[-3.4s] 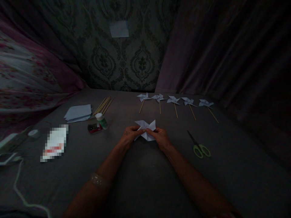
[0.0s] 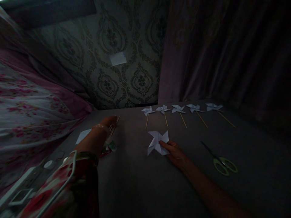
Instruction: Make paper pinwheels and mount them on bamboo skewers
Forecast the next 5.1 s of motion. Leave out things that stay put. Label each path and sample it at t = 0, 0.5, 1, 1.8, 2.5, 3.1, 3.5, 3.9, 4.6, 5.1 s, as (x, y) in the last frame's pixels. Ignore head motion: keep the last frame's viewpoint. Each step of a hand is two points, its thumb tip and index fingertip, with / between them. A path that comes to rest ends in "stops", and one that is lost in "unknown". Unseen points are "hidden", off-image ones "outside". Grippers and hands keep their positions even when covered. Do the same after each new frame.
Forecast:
white paper pinwheel: (158, 142) (158, 143) (158, 143) (175, 137) (182, 134) (173, 134) stops
bamboo skewer: hidden hidden (106, 112) (148, 139) (157, 145) (155, 143) (159, 143) (161, 142) (164, 142) (165, 142)
right hand: (160, 141)/(159, 142) (160, 142)/(158, 141) (160, 143)/(158, 141) (175, 136)/(173, 136) (170, 124)/(169, 131) (168, 127)/(168, 132) (171, 126)/(170, 130) (171, 127)/(171, 129) (169, 124)/(170, 129) (169, 126)/(170, 128)

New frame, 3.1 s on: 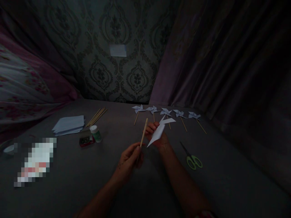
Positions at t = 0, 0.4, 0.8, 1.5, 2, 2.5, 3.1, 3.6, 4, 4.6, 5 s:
white paper pinwheel: (160, 130) (161, 130) (161, 128) (159, 128) (160, 128) (160, 128) (160, 128) (162, 129) (158, 126) (145, 122) (145, 126)
bamboo skewer: (143, 137) (146, 137) (148, 137) (150, 137) (152, 137) (152, 137) (152, 137) (153, 138) (151, 137) (142, 139) (141, 142)
left hand: (141, 147)/(145, 144) (143, 149)/(146, 150) (144, 149)/(148, 147) (145, 149)/(149, 148) (145, 150)/(149, 148) (144, 149)/(149, 147) (144, 150)/(149, 146) (145, 149)/(148, 147) (143, 149)/(148, 146) (142, 147)/(144, 146) (141, 148)/(144, 148)
right hand: (157, 123)/(156, 128) (159, 123)/(158, 127) (160, 123)/(159, 126) (159, 121)/(158, 126) (159, 122)/(159, 125) (157, 121)/(158, 126) (158, 121)/(159, 126) (158, 121)/(158, 124) (157, 123)/(157, 124) (146, 122)/(145, 123) (145, 125)/(144, 127)

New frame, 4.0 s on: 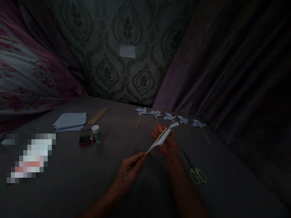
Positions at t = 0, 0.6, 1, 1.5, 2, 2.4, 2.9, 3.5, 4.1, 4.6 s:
white paper pinwheel: (165, 134) (150, 127) (148, 131) (148, 134) (146, 138) (147, 147) stops
bamboo skewer: (155, 144) (144, 144) (143, 148) (143, 150) (142, 160) (141, 168) (142, 173) stops
left hand: (147, 157)/(150, 153) (144, 154)/(146, 153) (142, 154)/(145, 154) (142, 156)/(145, 156) (146, 162)/(145, 168) (142, 171)/(140, 180) (149, 173)/(138, 180) (139, 149)/(138, 146) (140, 150)/(140, 147) (140, 150)/(141, 148)
right hand: (165, 131)/(163, 131) (151, 127)/(149, 128) (148, 129)/(148, 131) (148, 132)/(147, 135) (145, 137)/(146, 138) (149, 139)/(153, 146) (156, 144)/(152, 141) (154, 148)/(150, 143) (151, 149)/(149, 146) (143, 157)/(149, 146)

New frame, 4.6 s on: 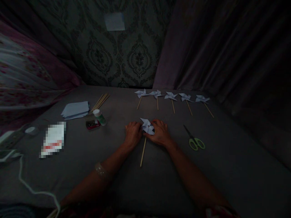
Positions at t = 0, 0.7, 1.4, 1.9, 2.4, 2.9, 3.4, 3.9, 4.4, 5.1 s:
white paper pinwheel: (147, 127) (147, 126) (149, 126) (148, 126) (148, 126) (148, 126) (147, 126) (153, 119) (151, 104) (156, 107)
bamboo skewer: (144, 146) (144, 146) (144, 146) (144, 146) (144, 146) (144, 146) (144, 145) (144, 137) (144, 122) (148, 126)
left hand: (141, 128)/(142, 127) (141, 128)/(143, 126) (141, 129)/(143, 126) (142, 128)/(143, 126) (142, 129)/(143, 125) (141, 134)/(140, 136) (144, 146)/(142, 148) (145, 137)/(143, 139) (144, 128)/(143, 127) (150, 132)/(150, 130)
right hand: (144, 133)/(149, 124) (146, 130)/(149, 124) (154, 130)/(149, 123) (154, 128)/(149, 123) (153, 128)/(150, 123) (163, 123)/(159, 116) (161, 123)/(157, 119) (168, 118)/(165, 113) (168, 116)/(168, 109) (174, 111)/(167, 97)

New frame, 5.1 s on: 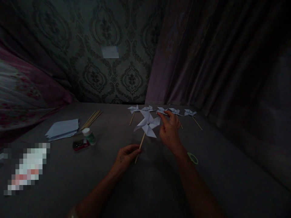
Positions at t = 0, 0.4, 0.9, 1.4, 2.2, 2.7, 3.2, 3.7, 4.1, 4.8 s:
white paper pinwheel: (148, 124) (142, 120) (143, 121) (144, 122) (145, 123) (131, 117) (155, 162) stops
bamboo skewer: (141, 144) (137, 141) (139, 142) (139, 143) (139, 144) (135, 138) (137, 138) (133, 137) (138, 140) (139, 141)
left hand: (142, 150)/(143, 148) (139, 147)/(139, 145) (140, 147)/(140, 146) (140, 148)/(140, 146) (141, 149)/(140, 147) (136, 145)/(136, 144) (136, 147)/(136, 144) (135, 144)/(134, 143) (139, 148)/(138, 146) (140, 148)/(139, 147)
right hand: (165, 127)/(157, 114) (157, 133)/(149, 126) (160, 129)/(156, 116) (162, 129)/(157, 117) (159, 138)/(152, 140) (140, 143)/(139, 145) (133, 150)/(133, 149) (159, 144)/(159, 152) (171, 147)/(172, 150) (158, 157)/(160, 151)

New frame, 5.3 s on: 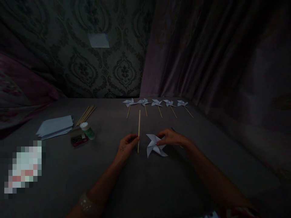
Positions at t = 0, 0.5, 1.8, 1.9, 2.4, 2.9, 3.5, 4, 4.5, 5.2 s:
white paper pinwheel: (156, 145) (171, 123) (153, 98) (151, 97) (145, 96) hidden hidden hidden (141, 128) (145, 108)
bamboo skewer: (139, 131) (151, 134) (154, 132) (153, 133) (153, 132) (152, 132) (150, 132) (145, 130) stops
left hand: (141, 137)/(140, 137) (148, 143)/(149, 144) (147, 144)/(149, 144) (147, 143)/(150, 144) (146, 143)/(150, 142) (146, 142)/(149, 141) (142, 140)/(145, 137) (142, 138)/(145, 137) (140, 137)/(142, 136) (142, 137)/(143, 138)
right hand: (156, 145)/(155, 142) (169, 121)/(164, 124) (165, 118)/(165, 120) (165, 119)/(165, 121) (163, 122)/(163, 121) (163, 122)/(162, 120) (162, 124)/(161, 122) (152, 126)/(150, 124) (153, 132)/(146, 132) (157, 122)/(149, 120)

